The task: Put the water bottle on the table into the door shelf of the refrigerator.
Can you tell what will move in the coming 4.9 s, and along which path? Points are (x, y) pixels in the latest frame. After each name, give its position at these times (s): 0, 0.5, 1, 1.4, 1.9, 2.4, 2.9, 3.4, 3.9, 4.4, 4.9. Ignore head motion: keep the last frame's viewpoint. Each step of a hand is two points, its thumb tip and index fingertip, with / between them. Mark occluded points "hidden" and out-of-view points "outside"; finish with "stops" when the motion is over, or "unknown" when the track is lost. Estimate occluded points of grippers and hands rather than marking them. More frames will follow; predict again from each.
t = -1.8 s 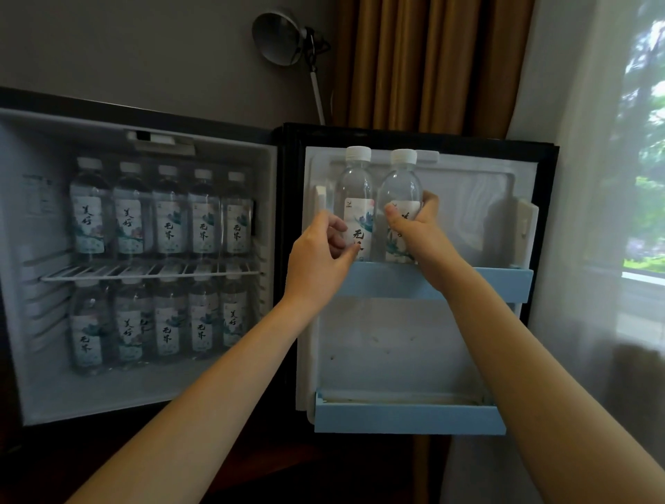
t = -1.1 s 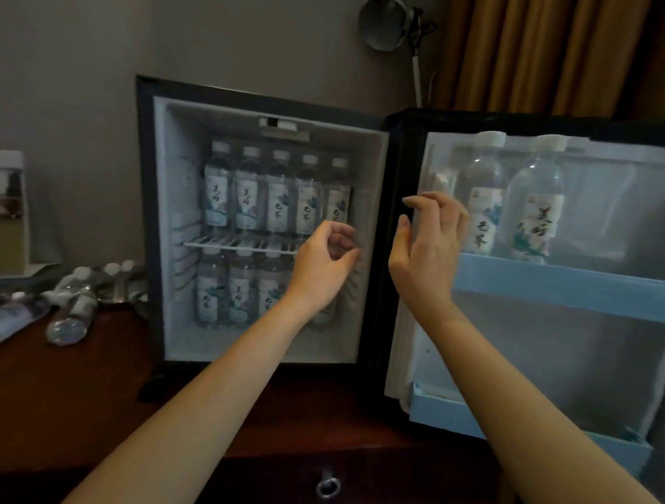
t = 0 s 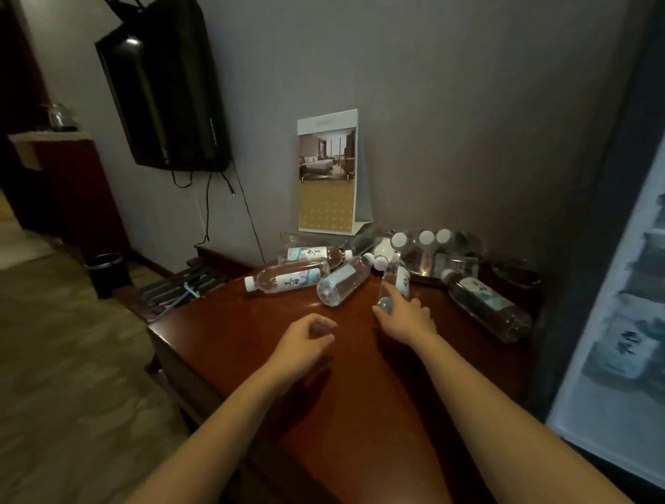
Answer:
clear water bottle with white cap: (395, 286) (374, 315) (391, 397) outside hidden hidden hidden hidden hidden hidden hidden
left hand: (332, 331)/(339, 323) (350, 340)/(354, 337) (408, 383)/(403, 386) outside/(629, 299) unknown
right hand: (375, 304)/(386, 280) (368, 343)/(368, 333) (408, 460)/(409, 365) outside unknown

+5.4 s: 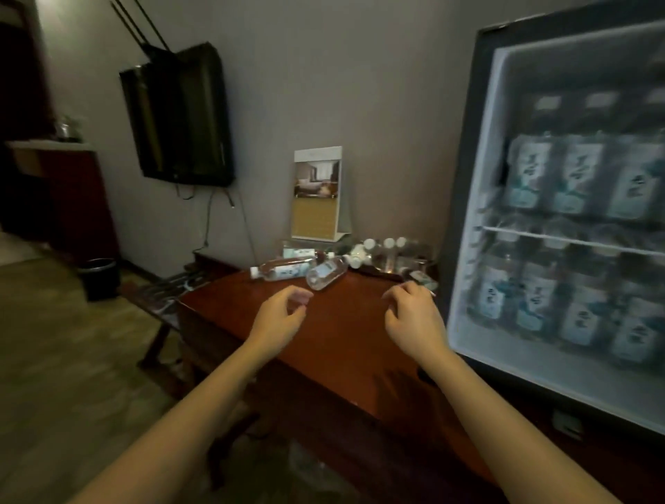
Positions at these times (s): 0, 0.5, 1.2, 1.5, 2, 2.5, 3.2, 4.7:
clear water bottle with white cap: (327, 272) (327, 272) (330, 267) (334, 274) (345, 299) (465, 273) hidden hidden
left hand: (303, 305)/(313, 296) (314, 288)/(310, 273) (326, 279)/(316, 262) (327, 288)/(317, 271) (337, 322)/(323, 302) (440, 270)/(476, 309) unknown
right hand: (392, 305)/(384, 294) (346, 297)/(349, 291) (343, 291)/(352, 292) (345, 293)/(352, 296) (338, 323)/(342, 314) (455, 284)/(426, 260) unknown

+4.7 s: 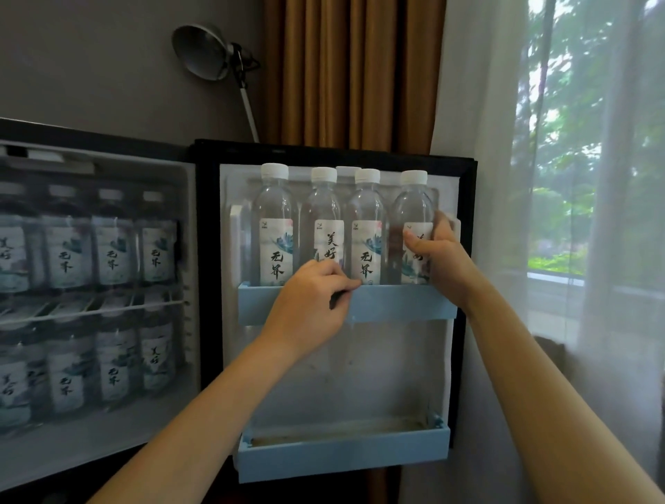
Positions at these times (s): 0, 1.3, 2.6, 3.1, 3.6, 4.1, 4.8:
clear water bottle with white cap: outside outside outside outside outside outside (192, 374)
left hand: (349, 292)/(358, 282) (5, 354)/(30, 346) unknown
right hand: (397, 235)/(413, 203) (91, 301)/(87, 297) outside outside outside outside (157, 436)/(183, 382)

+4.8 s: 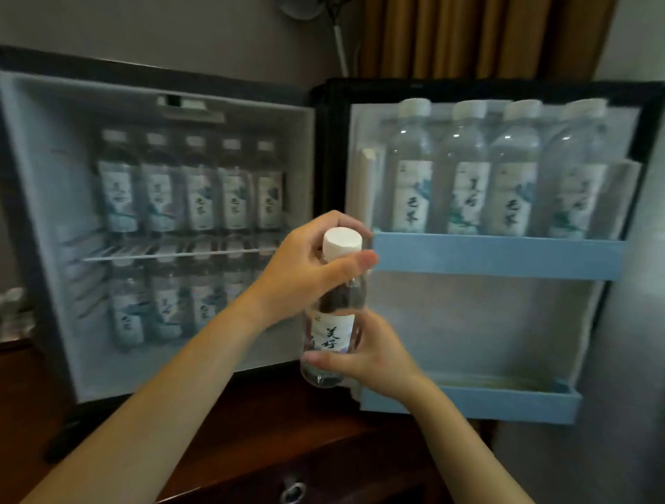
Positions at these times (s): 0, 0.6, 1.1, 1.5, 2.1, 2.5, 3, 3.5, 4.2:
clear water bottle with white cap: (335, 310) (441, 323) (411, 343) (415, 337) (394, 334) (392, 336) (389, 332) stops
left hand: (376, 259)/(372, 243) (476, 295)/(456, 265) (425, 284)/(419, 276) (405, 295)/(412, 277) (386, 290)/(384, 287) (386, 290)/(383, 288) (325, 282)/(329, 282) (65, 353)/(75, 348) outside
right hand: (305, 359)/(317, 317) (402, 364)/(404, 334) (378, 372)/(392, 312) (383, 373)/(392, 340) (384, 371)/(390, 334) (381, 373)/(386, 345) (404, 327)/(394, 333) (165, 353)/(164, 360) outside

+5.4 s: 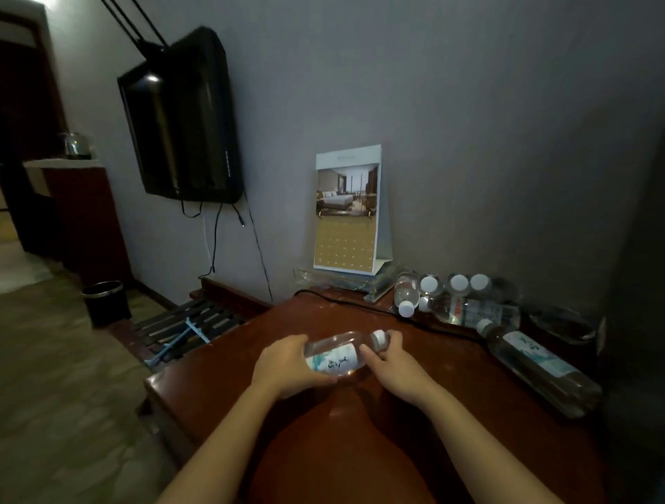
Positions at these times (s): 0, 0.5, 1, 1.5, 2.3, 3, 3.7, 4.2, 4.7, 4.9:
clear water bottle with white cap: (338, 355) outside hidden hidden hidden hidden hidden hidden hidden hidden
clear water bottle with white cap: (540, 367) (540, 367) (540, 367) (540, 367) (540, 367) (540, 367) (540, 367) (540, 367) (538, 365) (523, 363)
left hand: (340, 378)/(312, 355) outside unknown
right hand: (359, 345)/(379, 332) (620, 467)/(612, 407) unknown

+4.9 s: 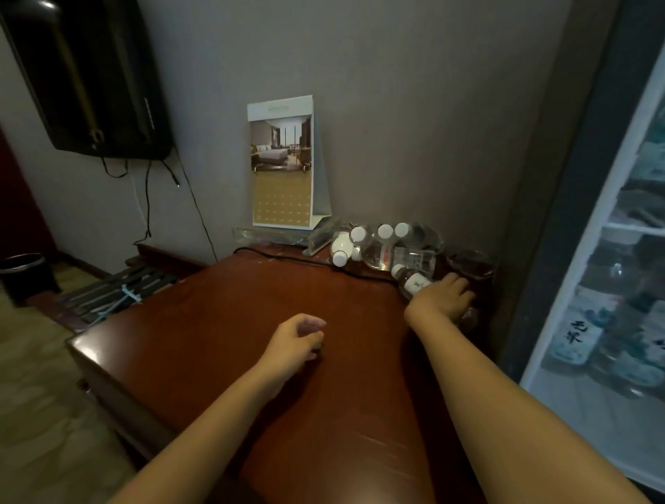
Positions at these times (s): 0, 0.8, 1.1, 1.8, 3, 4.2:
clear water bottle with white cap: (431, 295) (371, 365) (404, 422) outside hidden hidden
left hand: (318, 330)/(326, 322) (402, 340)/(375, 318) (413, 367)/(411, 358) outside unknown
right hand: (425, 304)/(450, 281) (354, 410)/(367, 378) (380, 472)/(395, 416) outside unknown

